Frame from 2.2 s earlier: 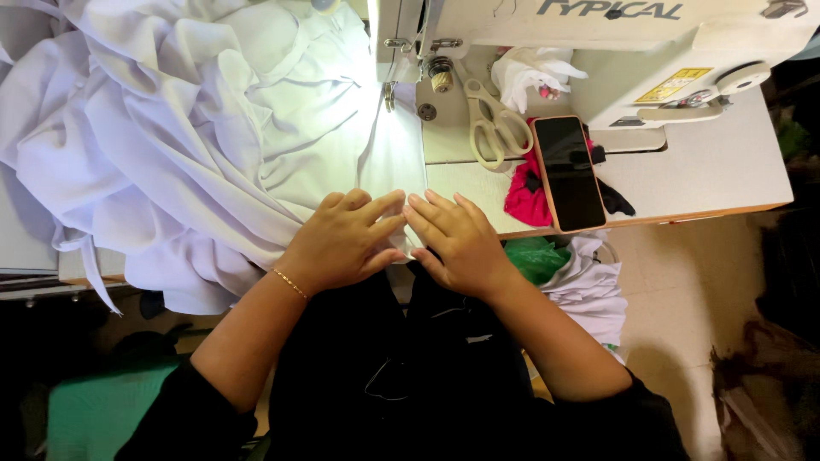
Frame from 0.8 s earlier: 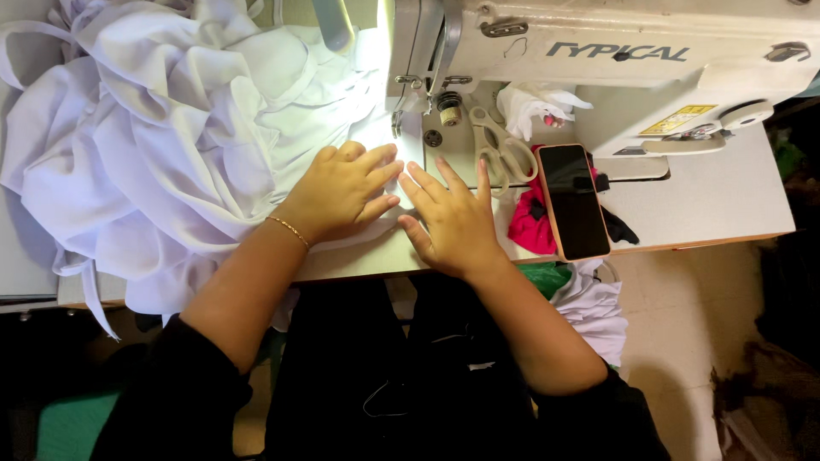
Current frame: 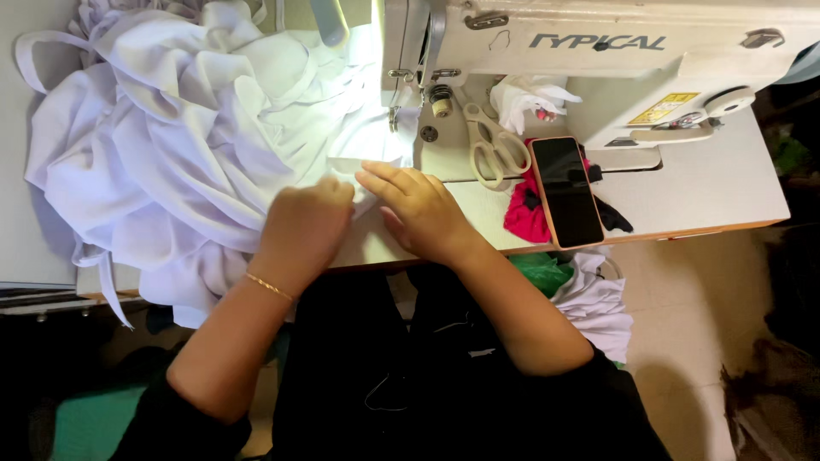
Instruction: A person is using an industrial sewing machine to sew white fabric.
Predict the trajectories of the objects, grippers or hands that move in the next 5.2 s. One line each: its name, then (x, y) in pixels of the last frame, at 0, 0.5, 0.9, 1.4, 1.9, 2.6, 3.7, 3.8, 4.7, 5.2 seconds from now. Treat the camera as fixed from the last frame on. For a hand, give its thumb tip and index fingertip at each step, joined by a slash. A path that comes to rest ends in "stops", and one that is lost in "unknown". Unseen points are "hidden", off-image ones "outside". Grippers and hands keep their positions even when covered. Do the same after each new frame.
white fabric garment: (215, 147) (218, 158) (217, 155) (219, 156) (217, 153) (216, 158) (213, 166) stops
left hand: (342, 211)/(339, 205) (370, 237)/(345, 237) (359, 246)/(350, 223) (358, 187)/(360, 181) (408, 245)/(406, 249) (403, 242)/(394, 216) (397, 242)/(377, 224) (397, 240)/(379, 219) (396, 251)/(404, 220) (398, 252)/(398, 221)
right hand: (385, 207)/(360, 177) (421, 270)/(425, 258) (430, 226)/(444, 208) (443, 221)/(438, 213) (424, 229)/(426, 236) (426, 234)/(430, 242) (412, 270)/(402, 245) (412, 271)/(405, 247) (396, 290)/(403, 251) (391, 293)/(397, 247)

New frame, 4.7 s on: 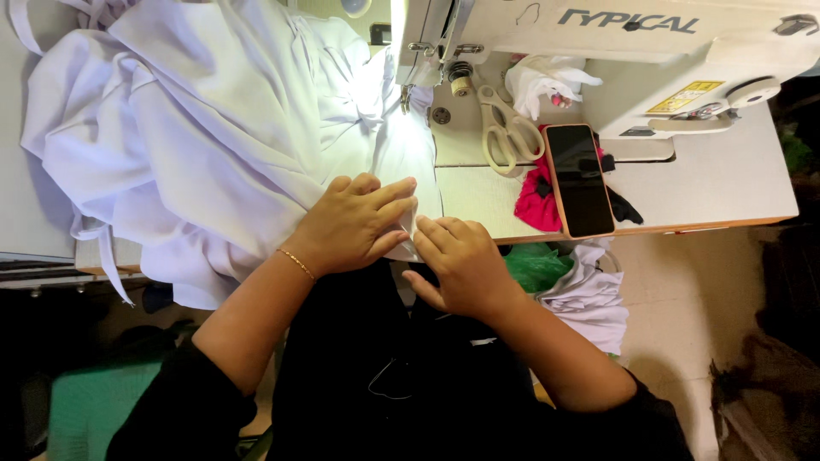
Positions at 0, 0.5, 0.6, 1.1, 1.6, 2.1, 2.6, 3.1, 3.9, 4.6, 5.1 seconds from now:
white fabric garment: (220, 138) (221, 139) (222, 137) (219, 136) (216, 134) (215, 127) (210, 123) (206, 118) (223, 142) (227, 147) (254, 120)
left hand: (406, 234)/(414, 203) (407, 235)/(408, 203) (408, 235)/(414, 203) (407, 247)/(416, 208) (408, 217)/(415, 178) (409, 221)/(410, 174) (406, 182)/(405, 144) (397, 165)/(398, 125) (381, 245)/(382, 251) (332, 183)/(286, 145) outside
right hand: (405, 273)/(413, 234) (401, 276)/(407, 229) (404, 274)/(406, 226) (409, 282)/(410, 227) (402, 252)/(410, 202) (401, 246)/(412, 192) (402, 206)/(411, 160) (400, 172)/(409, 130) (400, 223)/(402, 226) (428, 241)/(432, 234) (418, 238)/(429, 236)

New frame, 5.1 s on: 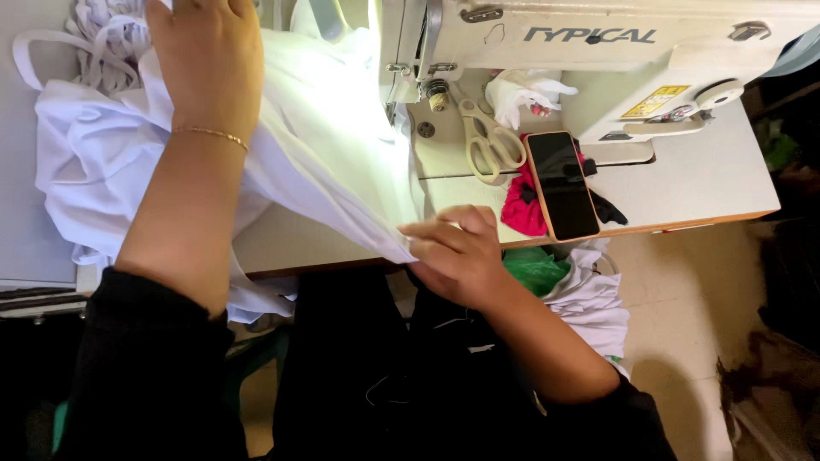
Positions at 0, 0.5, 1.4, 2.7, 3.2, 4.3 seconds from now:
white fabric garment: (243, 147) (228, 155) (216, 172) stops
left hand: (200, 37)/(232, 34) (313, 211)/(279, 176) (398, 216)/(398, 215) (399, 235)/(378, 237) (388, 230)/(387, 202) (391, 254)/(381, 241)
right hand: (403, 252)/(413, 249) (424, 218)/(431, 198) (434, 205)/(434, 198) (403, 235)/(410, 231) (395, 243)/(397, 237) (410, 238)/(414, 234)

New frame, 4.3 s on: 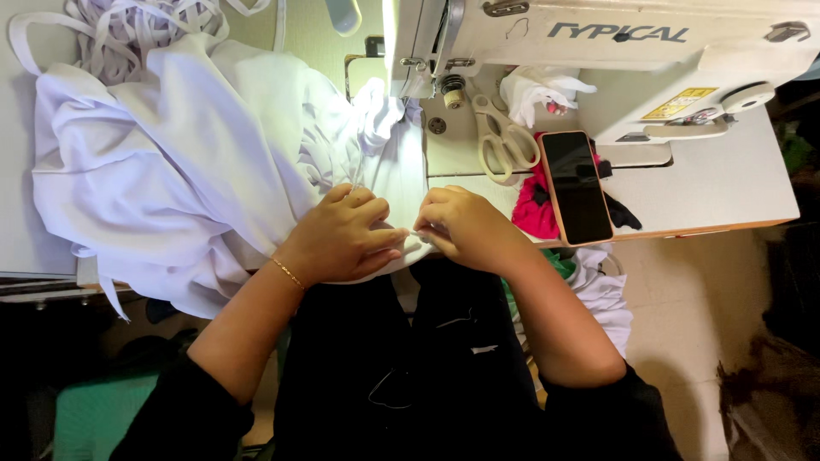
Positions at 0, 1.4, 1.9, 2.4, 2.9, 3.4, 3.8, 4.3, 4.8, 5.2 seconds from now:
left hand: (401, 253)/(392, 239) (402, 248)/(400, 212) (402, 229)/(392, 203) (403, 227)/(395, 208) (402, 234)/(410, 204) (402, 240)/(413, 200) (406, 244)/(422, 202) (403, 226)/(419, 186) (401, 224)/(391, 196) (401, 224)/(408, 185)
right hand: (421, 236)/(426, 233) (426, 240)/(412, 218) (400, 269)/(403, 222) (415, 162)/(429, 138) (426, 226)/(417, 222) (431, 235)/(415, 225) (437, 248)/(420, 222) (435, 246)/(417, 208) (408, 241)/(408, 197) (396, 251)/(408, 202)

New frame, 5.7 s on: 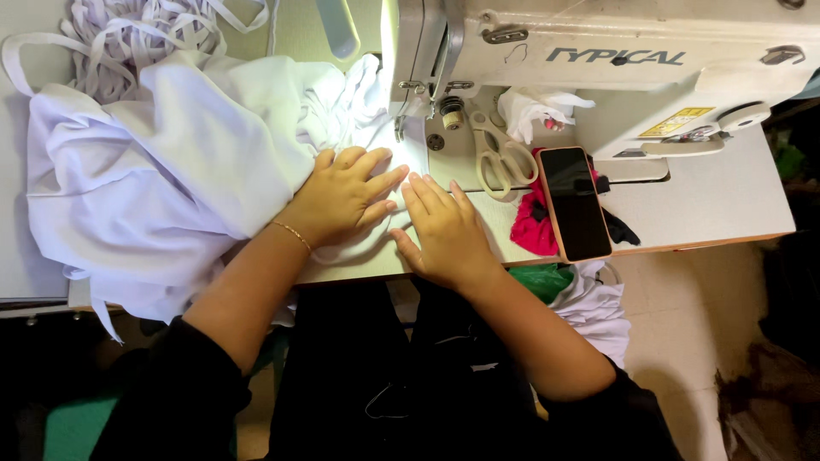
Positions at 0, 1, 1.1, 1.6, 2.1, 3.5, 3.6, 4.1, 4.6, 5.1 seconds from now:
white fabric garment: (205, 174) (210, 175) (209, 179) (217, 192) (234, 149) (205, 183) stops
left hand: (393, 204)/(406, 171) (349, 209)/(367, 188) (356, 225)/(372, 211) (395, 221)/(398, 210) (194, 104)/(174, 55) (415, 247)/(405, 252) (406, 253)/(407, 213) (409, 241)/(402, 199) (407, 242)/(403, 224) (395, 239)/(379, 215)
right hand: (391, 234)/(404, 188) (380, 229)/(382, 202) (396, 244)/(396, 226) (431, 238)/(434, 231) (411, 219)/(421, 220) (412, 227)/(417, 231) (427, 231)/(423, 231) (422, 243)/(408, 232) (427, 257)/(409, 225) (415, 263)/(409, 231)

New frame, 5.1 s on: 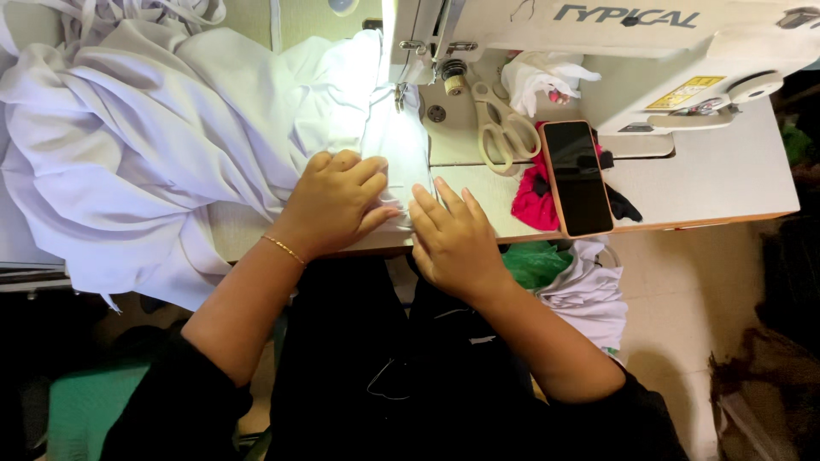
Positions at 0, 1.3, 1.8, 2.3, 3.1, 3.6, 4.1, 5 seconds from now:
left hand: (395, 211)/(378, 188) (398, 178)/(409, 143) (397, 168)/(399, 139) (397, 165)/(401, 135) (381, 182)/(375, 176) (384, 238)/(380, 253) (377, 184)/(369, 190) (357, 202)/(342, 198)
right hand: (415, 236)/(409, 203) (398, 210)/(408, 169) (395, 193)/(404, 155) (396, 186)/(405, 147) (401, 186)/(387, 147) (423, 204)/(406, 194) (381, 173)/(382, 128) (400, 173)/(375, 145)

